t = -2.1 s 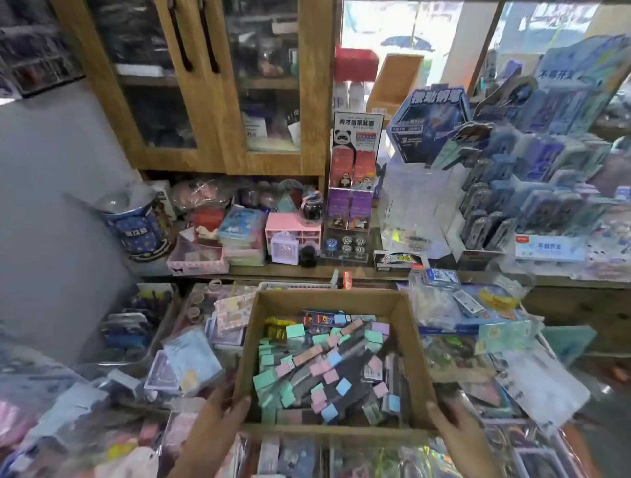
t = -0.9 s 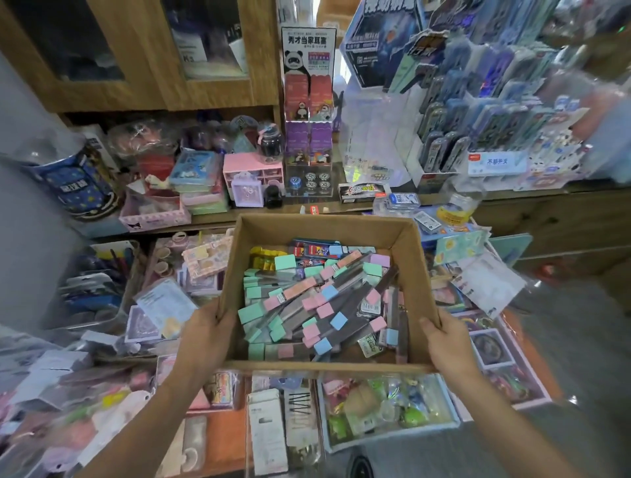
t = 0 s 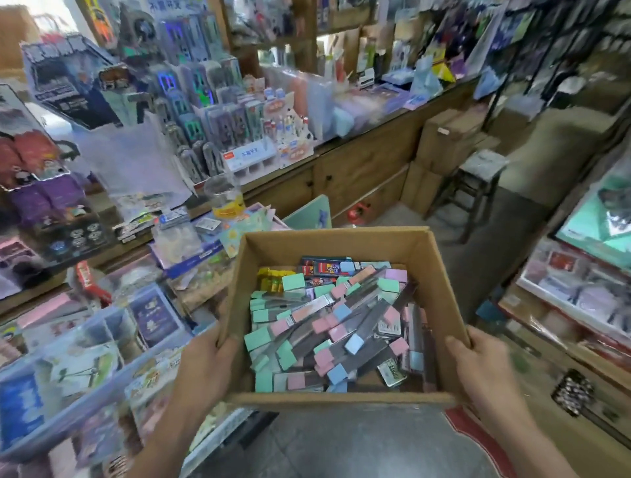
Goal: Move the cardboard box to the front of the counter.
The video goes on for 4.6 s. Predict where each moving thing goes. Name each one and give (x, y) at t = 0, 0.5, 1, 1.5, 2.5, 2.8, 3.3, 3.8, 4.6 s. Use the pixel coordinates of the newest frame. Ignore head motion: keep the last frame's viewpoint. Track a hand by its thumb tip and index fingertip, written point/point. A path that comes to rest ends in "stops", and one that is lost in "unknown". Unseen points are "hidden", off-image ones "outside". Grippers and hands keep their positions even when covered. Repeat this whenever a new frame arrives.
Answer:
open cardboard box of stationery: (340, 317) (434, 250) (458, 177) (481, 141) (500, 95) (504, 85) (489, 84) (479, 93) (465, 103)
left hand: (234, 336)/(233, 357) (350, 250)/(357, 259) (392, 168)/(398, 173) (428, 132)/(435, 133) (463, 90)/(468, 89) (471, 84)/(478, 84) (465, 89)/(468, 89) (471, 98)/(478, 97) (457, 111)/(462, 110)
right hand: (447, 338)/(439, 345) (528, 280)/(527, 287) (532, 206)/(528, 211) (544, 157)/(538, 160) (546, 103)/(542, 105) (542, 88)/(543, 91) (520, 76)/(520, 80) (499, 85)/(500, 88) (485, 94)/(483, 94)

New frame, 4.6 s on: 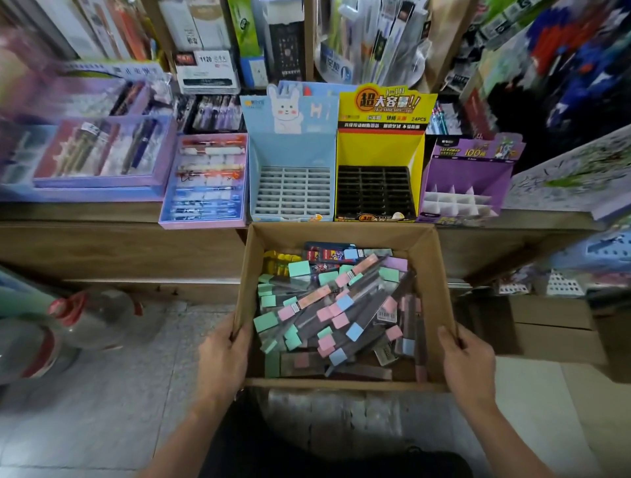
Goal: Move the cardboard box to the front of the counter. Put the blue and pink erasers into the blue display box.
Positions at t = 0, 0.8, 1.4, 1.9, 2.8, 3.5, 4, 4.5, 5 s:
open cardboard box of stationery: (345, 306) (340, 294) (341, 296) (339, 314) stops
left hand: (246, 324)/(254, 333) (257, 283)/(262, 277) (257, 279)/(263, 256) (253, 282)/(254, 268) (315, 308)/(317, 294) (328, 317)/(332, 299) (325, 321)/(331, 298) (329, 310)/(335, 289) (331, 287)/(332, 270)
right hand: (441, 327)/(434, 323) (430, 280)/(426, 282) (423, 274)/(425, 262) (426, 277)/(421, 275) (368, 320)/(354, 278) (354, 316)/(339, 278) (353, 312)/(338, 281) (348, 307)/(336, 274) (343, 287)/(335, 262)

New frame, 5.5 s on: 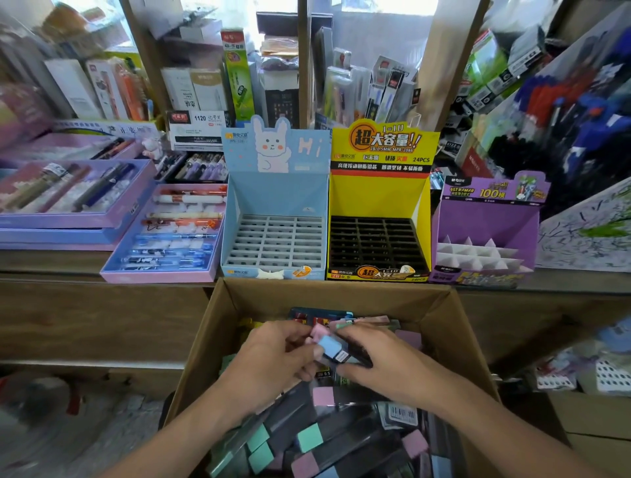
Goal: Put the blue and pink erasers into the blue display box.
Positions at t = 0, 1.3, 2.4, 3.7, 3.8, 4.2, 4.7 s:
blue stick eraser: (340, 353) (360, 355) (333, 305) (301, 264) (300, 251) (269, 195) (248, 193)
pink stick eraser: hidden (341, 340) (313, 282) (282, 238) (263, 237) (198, 239) (200, 247)
pink stick eraser: hidden (326, 336) (297, 289) (263, 249) (244, 245) (175, 249) (179, 259)
left hand: (320, 346)/(327, 342) (322, 337)/(309, 320) (317, 313)/(326, 293) (289, 262)/(297, 247) (268, 259)/(277, 249) (205, 259)/(213, 260) (208, 266)/(212, 266)
right hand: (336, 362)/(327, 329) (334, 337)/(323, 317) (307, 272)/(293, 273) (309, 237)/(305, 237) (311, 227)/(308, 228) (282, 184)/(280, 180) (256, 184)/(252, 183)

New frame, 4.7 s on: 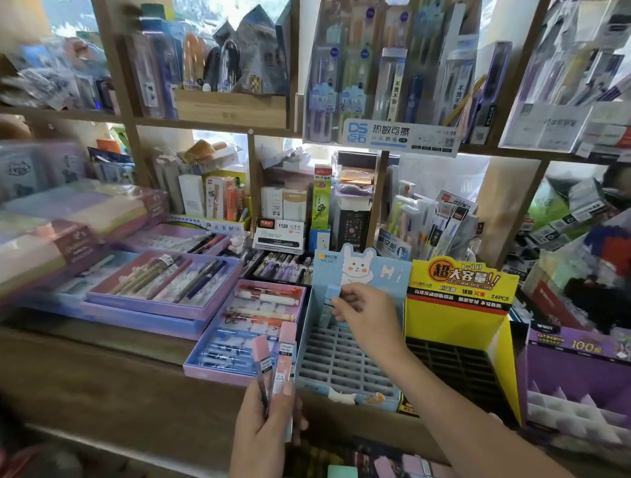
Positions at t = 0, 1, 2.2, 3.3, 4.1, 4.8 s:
pink stick eraser: (284, 359) (290, 361) (365, 305) (351, 309) stops
blue stick eraser: hidden hidden (286, 383) (288, 383) (293, 384) (330, 332)
right hand: (337, 300)/(334, 299) (326, 332)/(321, 334) (371, 301)/(374, 295) (358, 302)/(354, 296) (336, 315)/(333, 321) (343, 308)/(344, 304)

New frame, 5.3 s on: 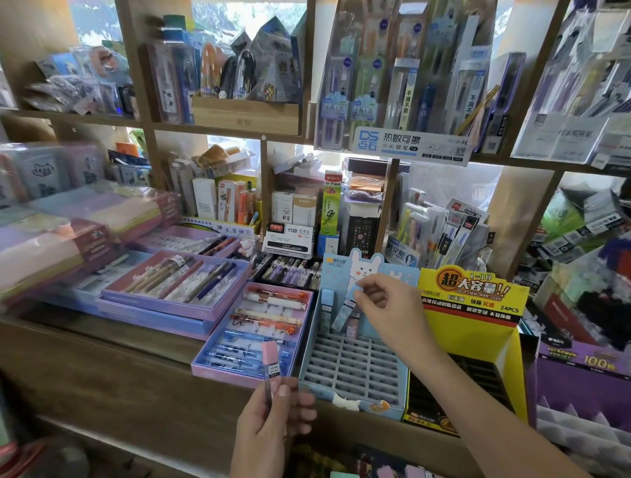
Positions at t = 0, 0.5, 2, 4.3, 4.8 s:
pink stick eraser: (272, 376) (273, 377) hidden hidden (368, 315)

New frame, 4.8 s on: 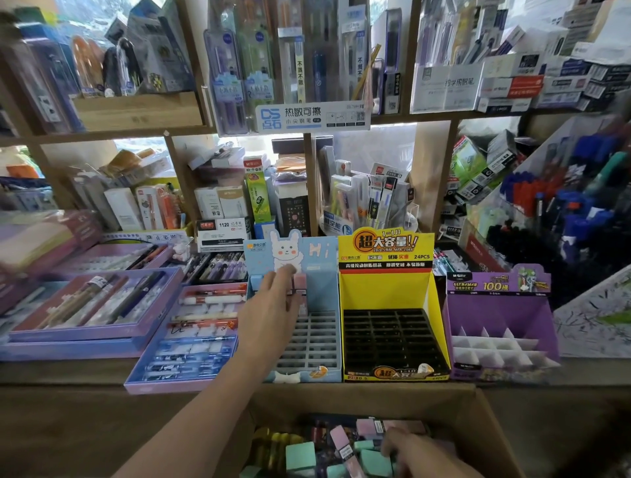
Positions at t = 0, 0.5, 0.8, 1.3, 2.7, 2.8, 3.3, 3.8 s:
pink stick eraser: hidden hidden outside outside outside outside outside (304, 469)
pink stick eraser: (346, 451) (346, 451) (346, 451) (346, 451) outside outside outside outside
left hand: (299, 293)/(294, 276) (301, 289)/(301, 265) (310, 378)/(318, 367) outside outside/(302, 472) outside/(302, 470) outside (318, 460)/(317, 467)

